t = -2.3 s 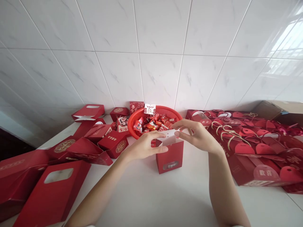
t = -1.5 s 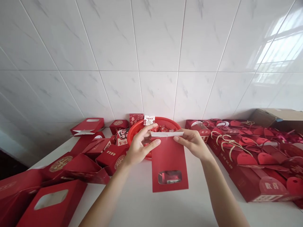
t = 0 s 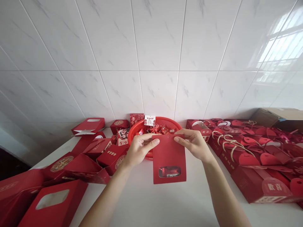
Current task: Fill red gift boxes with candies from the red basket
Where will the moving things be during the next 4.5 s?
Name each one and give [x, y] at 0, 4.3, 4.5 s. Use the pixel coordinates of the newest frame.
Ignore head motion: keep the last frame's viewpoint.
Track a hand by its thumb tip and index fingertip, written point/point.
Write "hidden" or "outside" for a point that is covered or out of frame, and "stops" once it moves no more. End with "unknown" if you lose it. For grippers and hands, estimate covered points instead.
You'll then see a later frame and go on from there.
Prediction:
right hand: [174, 137]/[171, 139] [178, 225]/outside [178, 224]/outside

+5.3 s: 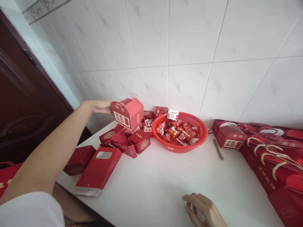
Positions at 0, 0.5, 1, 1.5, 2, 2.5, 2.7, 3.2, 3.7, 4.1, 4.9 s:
red gift box with white interior and rounded flaps: [127, 113] [188, 173] [187, 175] [186, 173] [186, 175] [185, 168] [185, 169] [184, 171] [186, 173] [182, 173] [182, 173]
left hand: [131, 103]/[127, 108] [186, 171]/[193, 157] [185, 166]/[194, 150] [171, 159]/[186, 156] [167, 172]/[180, 153] [167, 157]/[175, 152] [175, 154]/[183, 154] [186, 186]/[191, 158] [182, 187]/[185, 163] [186, 159]/[187, 149] [176, 136]/[178, 131]
right hand: [187, 204]/[182, 202] [214, 179]/[209, 166] [195, 180]/[187, 167] [203, 179]/[197, 170] [208, 188]/[195, 157] [204, 170]/[194, 150] [204, 154]/[196, 148] [188, 188]/[185, 158] [186, 191]/[184, 163] [198, 156]/[193, 150] [190, 122]/[189, 123]

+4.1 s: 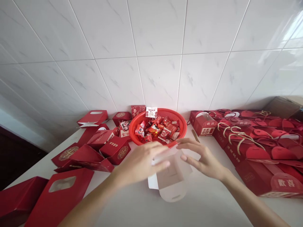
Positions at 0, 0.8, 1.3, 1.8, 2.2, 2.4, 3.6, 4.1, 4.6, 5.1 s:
bunch of red and white candy packets: hidden [170, 132] [170, 133] [170, 133] [169, 132] [169, 131] [167, 125] [168, 127] stops
left hand: [169, 163]/[170, 150] [158, 135]/[159, 129] [149, 129]/[153, 131] [161, 136]/[161, 132] [162, 125]/[164, 123] [167, 120]/[167, 120] [168, 124]/[168, 117] unknown
right hand: [181, 157]/[176, 150] [169, 120]/[169, 120] [170, 120]/[170, 121] [171, 121]/[170, 121] [170, 120]/[169, 121] [166, 121]/[166, 121] [166, 123]/[167, 128] [166, 123]/[173, 129] [162, 131]/[164, 133] [166, 124]/[167, 127]

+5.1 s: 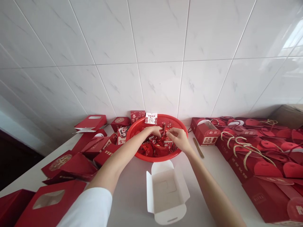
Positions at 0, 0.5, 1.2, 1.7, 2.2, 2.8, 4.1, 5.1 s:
bunch of red and white candy packets: [168, 138] [169, 138] [167, 135] [168, 136] [168, 137] [173, 137] [173, 136] [169, 129]
left hand: [159, 139]/[161, 136] [162, 140]/[162, 136] [165, 133]/[168, 126] [168, 133]/[168, 130] unknown
right hand: [166, 132]/[167, 136] [171, 129]/[169, 131] [165, 132]/[168, 133] [168, 129]/[170, 133] [169, 129]/[171, 130] [174, 127]/[175, 125] [174, 129]/[174, 128] [171, 134]/[172, 131]

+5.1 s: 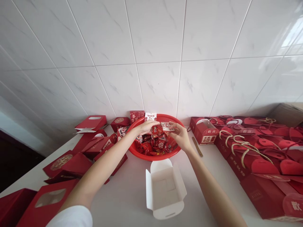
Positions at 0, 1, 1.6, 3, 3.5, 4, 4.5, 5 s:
bunch of red and white candy packets: [168, 128] [175, 127] [179, 125] [177, 127] [175, 128] [173, 128] [174, 128] [177, 127]
left hand: [162, 123]/[163, 126] [157, 134]/[157, 132] [162, 138]/[165, 135] [161, 119]/[165, 119] [169, 130]/[171, 122] [167, 132]/[167, 121] [167, 127]/[166, 131] [160, 154]/[166, 137]
right hand: [170, 133]/[170, 131] [177, 124]/[177, 124] [180, 123]/[182, 123] [175, 124]/[178, 124] [173, 123]/[172, 122] [172, 124]/[173, 123] [174, 123]/[175, 123] [179, 120]/[178, 122]

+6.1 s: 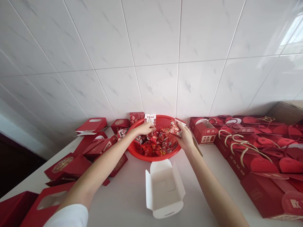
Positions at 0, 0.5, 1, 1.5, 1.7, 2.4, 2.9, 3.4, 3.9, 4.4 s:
small red wrapped candy: hidden hidden hidden hidden hidden hidden [160, 138] [155, 136] stops
left hand: [157, 131]/[154, 135] [165, 128]/[164, 134] [164, 141]/[166, 140] [155, 150]/[162, 151] [157, 147]/[160, 148] [159, 140]/[160, 145] [163, 140]/[159, 143] [162, 131]/[158, 132] [161, 126]/[159, 129] [161, 131]/[160, 127]
right hand: [176, 121]/[176, 123] [174, 122]/[174, 125] [172, 123]/[172, 124] [172, 123]/[171, 124] [172, 123]/[171, 124] [171, 124]/[171, 124] [171, 124]/[171, 124] [171, 124]/[171, 125] [171, 124]/[170, 124] [171, 122]/[168, 124]

